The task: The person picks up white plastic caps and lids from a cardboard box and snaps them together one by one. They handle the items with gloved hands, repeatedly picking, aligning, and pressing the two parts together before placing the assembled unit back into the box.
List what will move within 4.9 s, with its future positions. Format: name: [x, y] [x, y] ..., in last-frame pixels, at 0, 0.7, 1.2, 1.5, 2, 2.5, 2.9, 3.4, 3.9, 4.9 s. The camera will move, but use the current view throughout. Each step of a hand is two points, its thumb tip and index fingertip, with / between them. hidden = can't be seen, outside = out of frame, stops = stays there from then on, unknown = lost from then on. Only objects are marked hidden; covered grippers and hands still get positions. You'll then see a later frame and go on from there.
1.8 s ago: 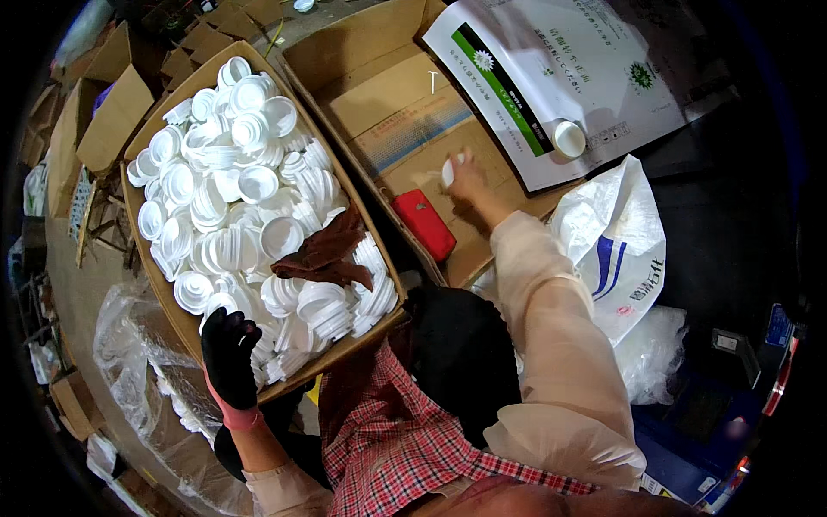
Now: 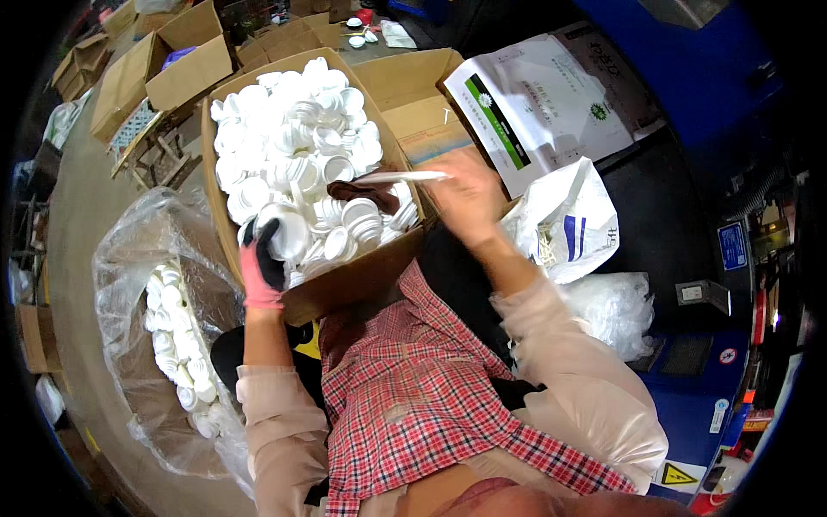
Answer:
brown cloth: [367, 193] [361, 189] [322, 194] [327, 192] [297, 227] [339, 213] [336, 217] [291, 243] [302, 215] [341, 224]
white plastic cap: [283, 233] [247, 204] [273, 205] [271, 206] [291, 203] [234, 224] [265, 244] [261, 215] [288, 221] [249, 210]
left hand: [274, 233]/[269, 219] [205, 203]/[229, 169] [262, 199]/[274, 177] [238, 200]/[265, 173] [302, 211]/[315, 196] [216, 221]/[225, 201] [258, 244]/[253, 225] [280, 215]/[259, 193] [287, 218]/[286, 203] [202, 217]/[248, 176]
right hand: [444, 185]/[438, 175] [388, 192]/[367, 182] [329, 196]/[319, 181] [327, 187]/[315, 174] [306, 229]/[291, 226] [338, 206]/[328, 205] [330, 206]/[325, 204] [303, 232]/[288, 221] [306, 232]/[295, 224] [356, 162]/[361, 148]

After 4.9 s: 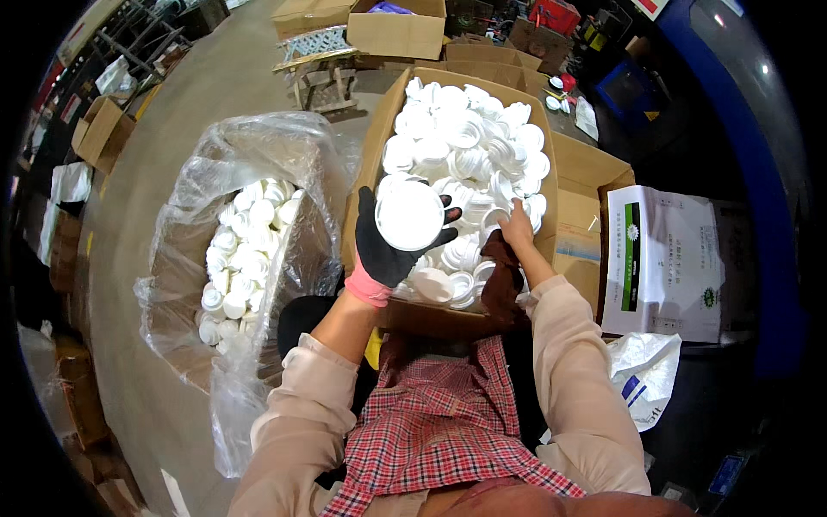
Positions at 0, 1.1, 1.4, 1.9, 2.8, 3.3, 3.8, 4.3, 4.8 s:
white plastic cap: [410, 215] [429, 235] [433, 241] [433, 241] [448, 231] [328, 223] [225, 218] stops
white ribbed plastic lid: hidden [479, 231] [456, 241] [451, 244] [461, 227] hidden hidden hidden hidden
white plastic cap: hidden hidden hidden hidden hidden hidden [391, 227] [413, 225] [431, 220]
white ribbed plastic lid: hidden hidden hidden hidden hidden hidden hidden [474, 216] [503, 224]
left hand: [359, 188]/[425, 182] [450, 239]/[441, 200] [451, 243]/[450, 206] [460, 253]/[454, 208] [439, 225]/[449, 216] [345, 223]/[358, 197] [388, 233]/[388, 212] [393, 227]/[418, 201] [404, 225]/[436, 190]
right hand: [501, 217]/[511, 207] [471, 269]/[477, 217] [462, 273]/[460, 226] [458, 272]/[455, 227] [472, 256]/[477, 196] [420, 299]/[425, 268] [444, 246]/[439, 232] [462, 251]/[481, 205] [485, 269]/[507, 200]

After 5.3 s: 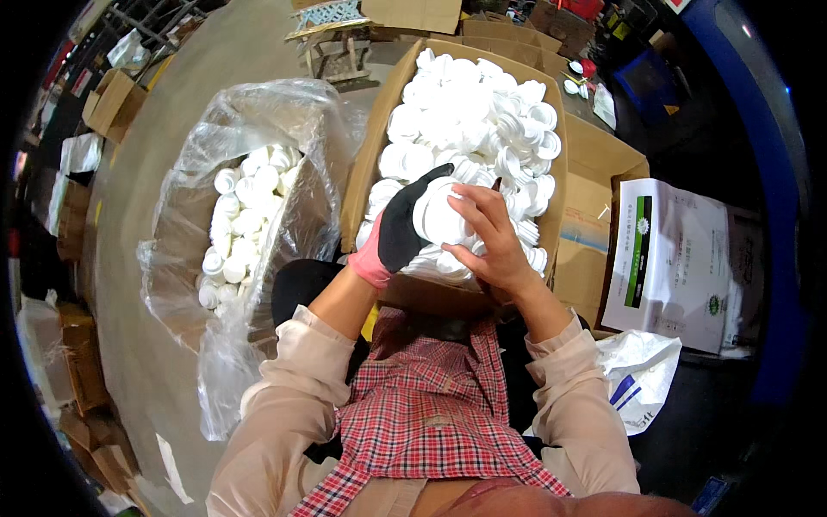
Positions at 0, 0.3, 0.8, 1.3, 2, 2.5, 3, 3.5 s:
white plastic cap: [433, 211] [429, 206] [428, 206] [445, 214] [441, 203] [442, 218] [435, 223] [285, 157]
left hand: [449, 225]/[448, 178] [448, 222]/[446, 172] [445, 222]/[441, 168] [466, 240]/[463, 178] [411, 186]/[438, 179] [432, 198]/[450, 192] [426, 207]/[438, 196] [306, 184]/[316, 166]
right hand: [452, 247]/[453, 200] [444, 243]/[455, 192] [445, 240]/[452, 194] [477, 215]/[472, 182] [460, 247]/[472, 172] [445, 260]/[463, 187] [438, 263]/[449, 186] [473, 219]/[475, 186]

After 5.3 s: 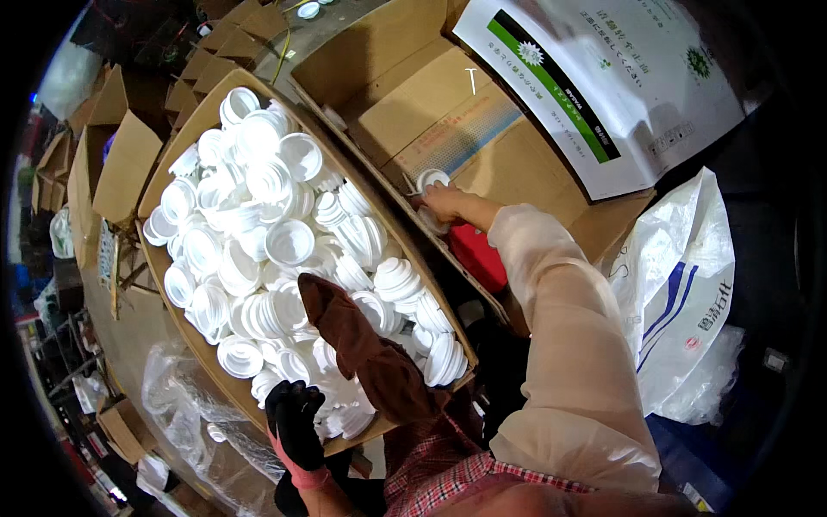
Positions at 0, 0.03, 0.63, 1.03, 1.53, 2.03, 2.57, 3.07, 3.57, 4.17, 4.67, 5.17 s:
brown cloth: [368, 352] [368, 352] [368, 352] [368, 352] [368, 352] [368, 352] [368, 352] [368, 352] [368, 352] [363, 321] [312, 426] [296, 452]
flat white plastic lid: [433, 182] [439, 183] [429, 149] [359, 327] [359, 327] [359, 327] [359, 327] [359, 327] [359, 327] [359, 327] hidden hidden
white plastic cap: hidden hidden hidden hidden hidden [390, 99] [305, 309] hidden hidden hidden hidden hidden
white plastic cap: hidden hidden hidden hidden hidden hidden [251, 449] [259, 443] [250, 469] [252, 438] [256, 465] [262, 442]
left hand: [277, 404]/[284, 384] [276, 405]/[284, 385] [284, 411]/[289, 390] [274, 417]/[272, 394] [270, 402]/[272, 382] [261, 424]/[265, 401] [244, 465]/[236, 443] [298, 488]/[231, 426] [275, 482]/[214, 441] [253, 454]/[222, 413] [238, 475]/[224, 431] [227, 446]/[234, 418]
right hand: [438, 210]/[429, 204] [436, 210]/[427, 204] [452, 175]/[435, 155] [375, 118]/[360, 101] [362, 105]/[361, 96] [400, 85]/[391, 73] [318, 317]/[302, 299] [281, 436]/[282, 425] [711, 321]/[716, 305] [391, 327]/[395, 315] [282, 413]/[277, 404] [307, 455]/[297, 462]

